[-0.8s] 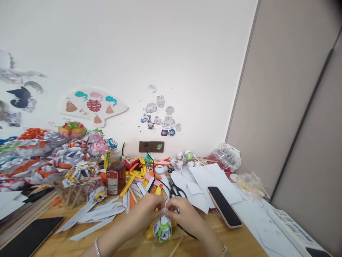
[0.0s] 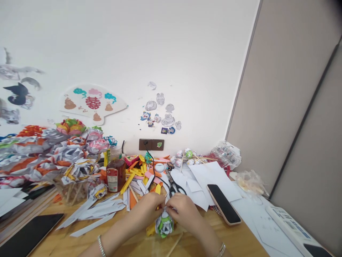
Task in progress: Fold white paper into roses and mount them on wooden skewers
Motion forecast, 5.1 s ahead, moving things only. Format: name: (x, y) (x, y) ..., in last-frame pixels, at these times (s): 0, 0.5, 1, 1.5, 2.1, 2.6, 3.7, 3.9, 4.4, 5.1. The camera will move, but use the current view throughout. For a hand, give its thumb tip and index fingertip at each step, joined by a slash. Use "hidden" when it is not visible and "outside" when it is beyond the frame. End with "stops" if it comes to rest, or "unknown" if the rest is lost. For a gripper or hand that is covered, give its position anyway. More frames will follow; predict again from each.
green and white paper rose: (165, 225) (166, 205) (166, 212) (166, 202) (160, 198) (167, 198) (164, 220) (164, 225) (164, 230) (165, 230)
left hand: (162, 209)/(163, 215) (165, 222)/(168, 183) (161, 224)/(176, 194) (158, 211)/(166, 195) (162, 200)/(163, 188) (168, 209)/(166, 186) (168, 207)/(162, 208) (168, 209)/(162, 208) (165, 217)/(160, 215) (159, 216)/(159, 219)
right hand: (168, 208)/(164, 212) (170, 192)/(171, 194) (171, 200)/(170, 201) (171, 194)/(165, 191) (171, 190)/(169, 189) (174, 187)/(174, 188) (165, 206)/(171, 205) (165, 209)/(167, 204) (165, 217)/(165, 215) (169, 216)/(165, 218)

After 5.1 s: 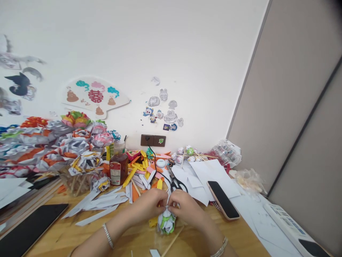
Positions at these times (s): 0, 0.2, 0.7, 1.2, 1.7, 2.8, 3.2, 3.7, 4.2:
green and white paper rose: (167, 222) (167, 220) (167, 201) (169, 202) (168, 198) (170, 204) (169, 199) (169, 197) (166, 190)
left hand: (161, 209)/(161, 212) (164, 208)/(164, 210) (169, 213)/(175, 189) (168, 216)/(174, 189) (169, 208)/(172, 190) (161, 212)/(172, 196) (164, 207)/(171, 193) (162, 205)/(171, 187) (167, 200)/(169, 181)
right hand: (170, 209)/(167, 211) (172, 208)/(170, 208) (171, 189)/(172, 190) (174, 190)/(172, 191) (174, 187)/(171, 189) (178, 194)/(178, 201) (179, 196)/(172, 195) (178, 190)/(170, 189) (178, 183)/(172, 182)

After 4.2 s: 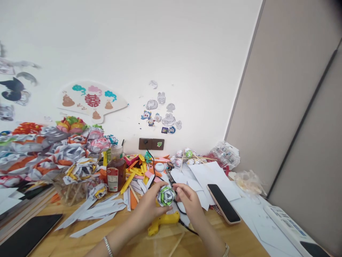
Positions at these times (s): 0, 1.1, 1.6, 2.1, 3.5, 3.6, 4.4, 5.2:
green and white paper rose: (166, 196) (128, 211) (129, 209) (134, 219) (137, 226) (136, 227) (138, 229) (138, 231)
yellow hot glue gun: (160, 221) (152, 223) (148, 227) stops
wooden skewer: (176, 246) hidden hidden (174, 217) (169, 200) (168, 200) (170, 206) (169, 212)
left hand: (167, 206)/(168, 186) (136, 215)/(134, 201) (135, 216)/(131, 196) (140, 228)/(138, 204) (144, 230)/(144, 209) (144, 231)/(144, 209) (142, 234)/(145, 212) (141, 240)/(145, 212)
right hand: (178, 188)/(172, 188) (164, 213)/(159, 217) unknown

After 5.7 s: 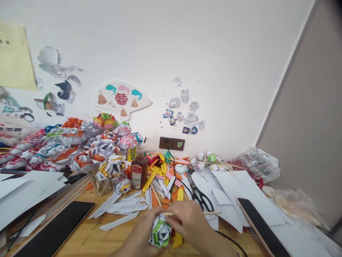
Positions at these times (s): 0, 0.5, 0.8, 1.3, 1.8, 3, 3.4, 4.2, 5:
green and white paper rose: (160, 232) (160, 232) (160, 231) (162, 224) (159, 224) (166, 239) stops
wooden skewer: (191, 213) (192, 215) (191, 216) (203, 215) (199, 226) (199, 209) (200, 210) (197, 212) (196, 214)
left hand: (167, 237)/(167, 214) (166, 238)/(167, 215) (167, 236)/(166, 214) (170, 236)/(167, 207) (170, 230)/(160, 207) (165, 250)/(176, 217) (168, 247)/(176, 217) stops
right hand: (167, 218)/(167, 218) (169, 214)/(166, 216) (170, 215)/(164, 214) (180, 201)/(174, 196) (173, 217)/(167, 206) (168, 220)/(170, 225) (171, 219)/(170, 222) (168, 223)/(168, 218) (171, 218)/(168, 223)

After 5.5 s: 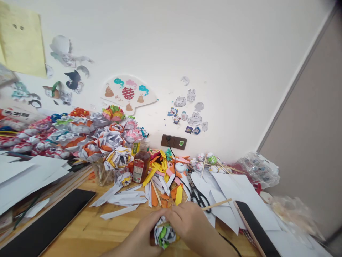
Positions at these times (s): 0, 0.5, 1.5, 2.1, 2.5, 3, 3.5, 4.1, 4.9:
green and white paper rose: (165, 233) (164, 234) (165, 234) (167, 244) (160, 229) (161, 231) (155, 219) (159, 218) (158, 224)
wooden skewer: (194, 213) (194, 214) (194, 211) (190, 219) (193, 213) (190, 216) (190, 217) (192, 213) (195, 213)
left hand: (163, 242)/(174, 218) (163, 242)/(173, 221) (163, 243)/(175, 217) outside/(178, 231) (165, 236)/(165, 214) (167, 241)/(169, 217) (166, 230)/(159, 203) (168, 235)/(161, 201) (165, 231)/(164, 209)
right hand: (171, 213)/(166, 216) (169, 214)/(167, 220) (168, 215)/(167, 218) (170, 231)/(171, 227) (171, 213)/(174, 216) (169, 215)/(172, 216) (169, 212)/(172, 216) (173, 211)/(173, 214) (174, 210)/(167, 212)

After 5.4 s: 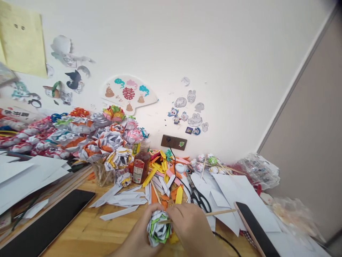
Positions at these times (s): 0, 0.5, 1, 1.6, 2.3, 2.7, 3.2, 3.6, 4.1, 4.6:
green and white paper rose: (159, 228) (157, 223) (157, 225) (158, 228) (160, 235) (158, 227) (157, 220) (158, 220) (158, 219) (157, 216)
wooden skewer: (202, 215) (194, 217) (194, 220) (191, 226) (191, 226) (189, 228) (189, 225) (189, 224) (189, 223) (189, 221)
left hand: (163, 235)/(165, 213) (167, 236)/(160, 206) (164, 240)/(163, 211) (160, 243)/(165, 225) (160, 254)/(167, 229) (159, 239)/(166, 234) (157, 224)/(165, 235) (159, 224)/(164, 238) (160, 225)/(163, 233) (160, 222)/(165, 227)
right hand: (173, 212)/(168, 217) (171, 223)/(172, 223) (164, 231)/(169, 224) (171, 234)/(165, 234) (169, 245)/(167, 240) (167, 233)/(171, 242) (167, 229)/(163, 227) (167, 232)/(164, 222) (166, 231)/(162, 223) (163, 236)/(161, 218)

